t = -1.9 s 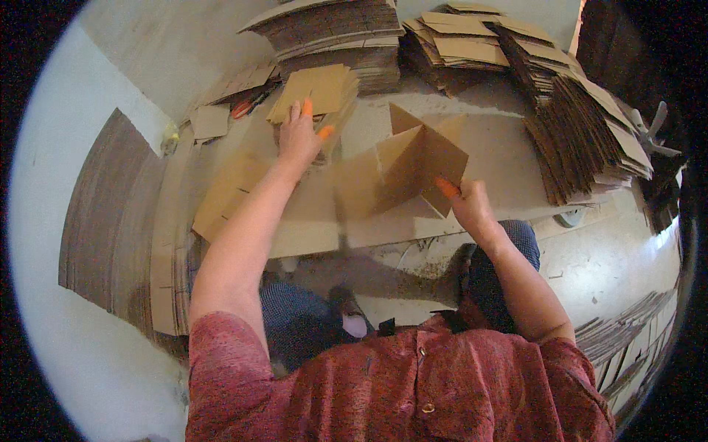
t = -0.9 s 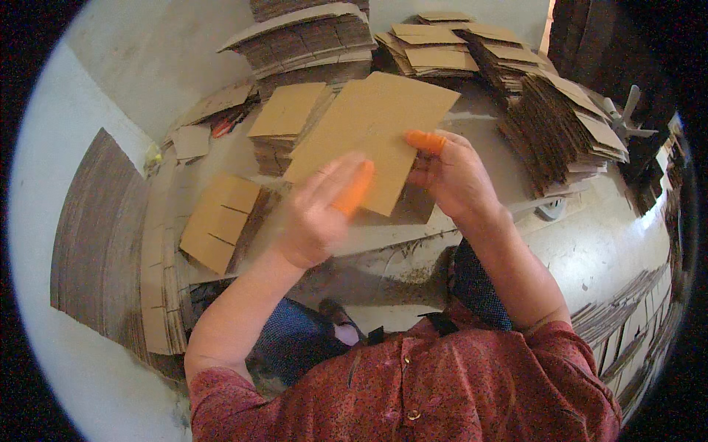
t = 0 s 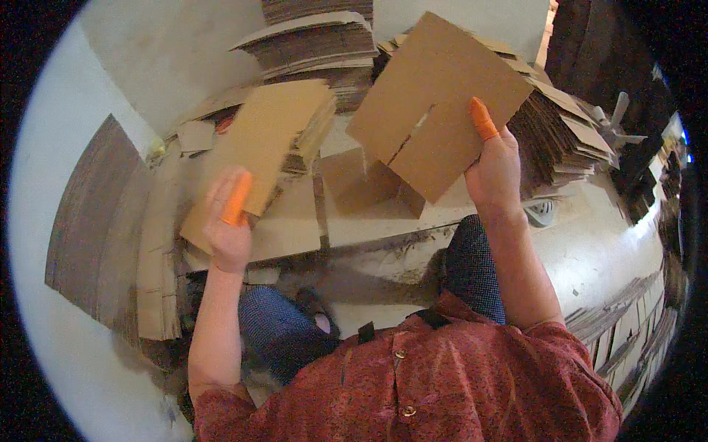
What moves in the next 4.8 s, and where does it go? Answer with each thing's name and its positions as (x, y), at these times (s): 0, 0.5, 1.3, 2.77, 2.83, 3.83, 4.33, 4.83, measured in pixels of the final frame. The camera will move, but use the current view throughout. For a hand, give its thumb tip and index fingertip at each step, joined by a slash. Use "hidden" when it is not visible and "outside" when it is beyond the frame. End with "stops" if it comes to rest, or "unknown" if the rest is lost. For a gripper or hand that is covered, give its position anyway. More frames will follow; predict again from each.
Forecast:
cross-shaped cardboard divider: (367, 186) (365, 184) (407, 176) (432, 156) (439, 158) (561, 111) stops
single-slot cardboard sheet: (437, 107) (419, 100) (452, 98) (412, 181) (416, 179) hidden hidden hidden
single-slot cardboard sheet: (261, 144) (238, 164) (238, 164) (238, 164) (238, 164) (230, 169) (336, 201) (374, 192)
two-slot cardboard sheet: (204, 221) (204, 221) (204, 221) (204, 221) (204, 221) (204, 221) (204, 221) (221, 211)
left hand: (242, 198)/(245, 175) (349, 203)/(340, 182) (381, 214)/(379, 205) (428, 218)/(430, 182) (436, 229)/(444, 184) (259, 189)/(245, 168) (331, 265)/(335, 245) (238, 213)/(230, 218)
right hand: (474, 111)/(465, 96) (442, 120)/(432, 110) (479, 125)/(471, 116) (442, 166)/(444, 157) (426, 182)/(431, 173) (548, 116)/(560, 95) (371, 198)/(361, 197) (398, 215)/(403, 221)

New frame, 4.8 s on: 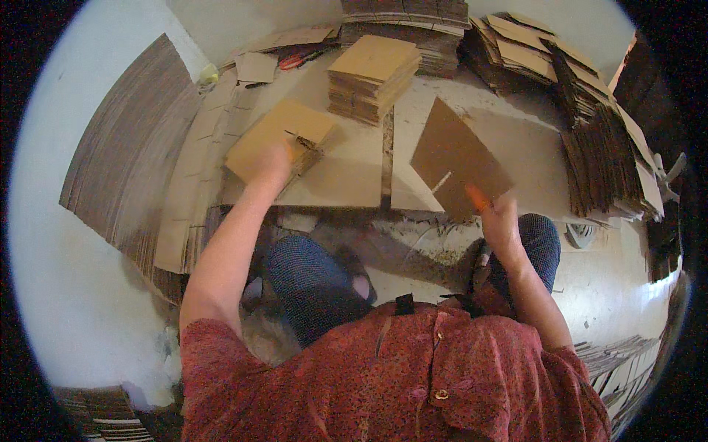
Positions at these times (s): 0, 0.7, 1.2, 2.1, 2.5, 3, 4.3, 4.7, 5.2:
single-slot cardboard sheet: (458, 161) (459, 119) (472, 144) (502, 115) (502, 115) (502, 115) (514, 132) (536, 139) (648, 127)
two-slot cardboard sheet: (279, 144) (396, 168) (443, 157) (473, 136) (473, 136) (460, 158) (492, 130) (530, 147) (650, 131)
single-slot cardboard sheet: (374, 59) (374, 59) (374, 59) (382, 61) (372, 44) (535, 88) (483, 159) (530, 165) (658, 156)
left hand: (295, 151)/(284, 155) (396, 144)/(395, 136) (450, 137)/(447, 136) (369, 86)/(365, 77) (365, 53)/(363, 50) (453, 154)/(449, 132) (440, 136)/(461, 129) (525, 209)/(518, 163) (420, 150)/(418, 118)
right hand: (472, 192)/(474, 200) (466, 162)/(465, 151) (479, 169)/(481, 172) (541, 125)/(543, 105) (524, 105)/(509, 101) (540, 120)/(536, 105) (535, 137)/(541, 126) (532, 185)/(530, 157) (646, 159)/(648, 136)

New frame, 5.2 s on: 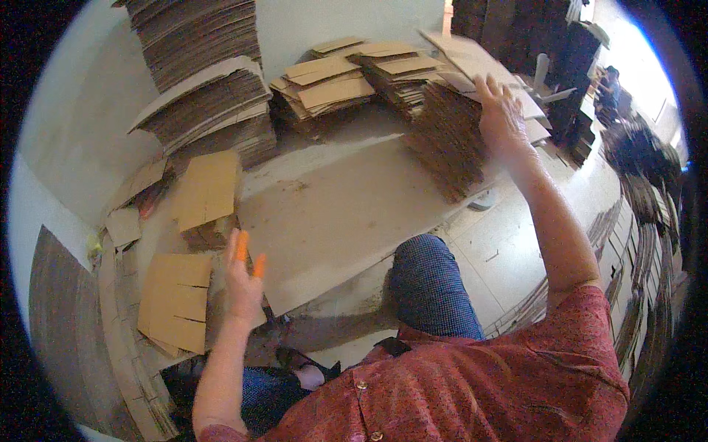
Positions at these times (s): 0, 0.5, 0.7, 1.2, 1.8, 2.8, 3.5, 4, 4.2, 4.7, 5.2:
single-slot cardboard sheet: (478, 69) (482, 87) stops
single-slot cardboard sheet: (208, 188) (205, 188) (203, 189) (201, 185) (277, 215) (265, 233) (291, 217) (289, 209) stops
two-slot cardboard sheet: (175, 301) (175, 301) (175, 301) (175, 301) (175, 301) (245, 305) (279, 260) (279, 240) stops
single-slot cardboard sheet: hidden hidden hidden hidden hidden hidden hidden (203, 179) (255, 178) (286, 204) (274, 227)
single-slot cardboard sheet: hidden hidden hidden hidden (194, 191) (194, 191) (194, 191) (199, 178) (249, 178) (270, 205) (264, 223)
left hand: (263, 258)/(245, 233) (222, 239)/(205, 211) (214, 239)/(201, 212) (210, 217)/(205, 205) (260, 280)/(249, 260) (248, 274)/(248, 271) (240, 238)/(239, 233) (205, 203)/(198, 187) (240, 223)/(240, 207) (265, 271)/(271, 250) (245, 288)/(240, 262)
right hand: (489, 105)/(480, 79) (357, 114)/(355, 105) (334, 113)/(338, 102) (338, 99)/(345, 99) (305, 213)/(299, 218) (301, 254)/(300, 250) (323, 232)/(332, 236) (329, 193)/(335, 174) (319, 175)/(308, 175) (311, 155)/(296, 161) (327, 148)/(289, 169)

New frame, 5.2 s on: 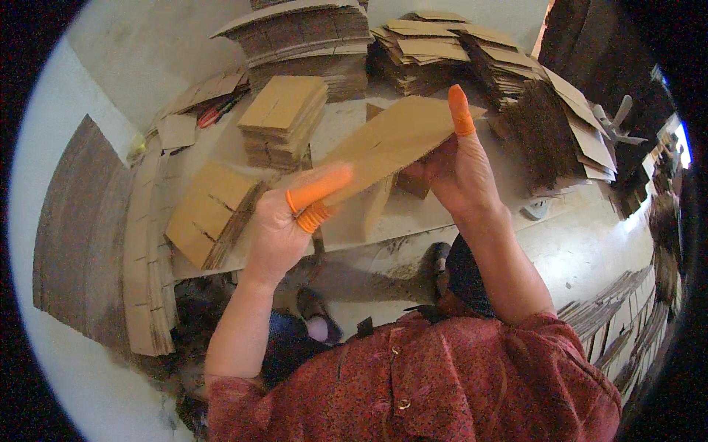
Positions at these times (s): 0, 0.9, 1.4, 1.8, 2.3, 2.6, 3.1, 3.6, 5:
single-slot cardboard sheet: (409, 179) (409, 179) (409, 179) (409, 179) (444, 167) (445, 159) (447, 147) (435, 164) (577, 124)
two-slot cardboard sheet: (378, 204) (378, 204) (378, 204) (378, 204) (410, 157) (399, 188) (415, 163) (429, 175) (578, 132)
single-slot cardboard sheet: (393, 149) (427, 148) (432, 156) (462, 86) (473, 79) (418, 138) (409, 180) (423, 191) (583, 154)
single-slot cardboard sheet: (387, 141) (421, 129) (403, 107) (267, 148) (281, 164) stops
left hand: (335, 204)/(345, 173) (367, 189)/(372, 168) (344, 178)/(348, 156) (293, 181)/(273, 156) (392, 179)/(388, 175) (379, 200)/(377, 196) (395, 205)/(383, 203) (404, 196)/(418, 165) (443, 219)/(441, 200)
right hand: (468, 95)/(417, 103) (434, 150)/(413, 132) (438, 170)/(428, 159) (467, 142)/(466, 130) (477, 140)/(474, 127) (442, 183)/(437, 172) (425, 211)/(428, 203) (428, 165)/(436, 139) (614, 194)/(592, 197)

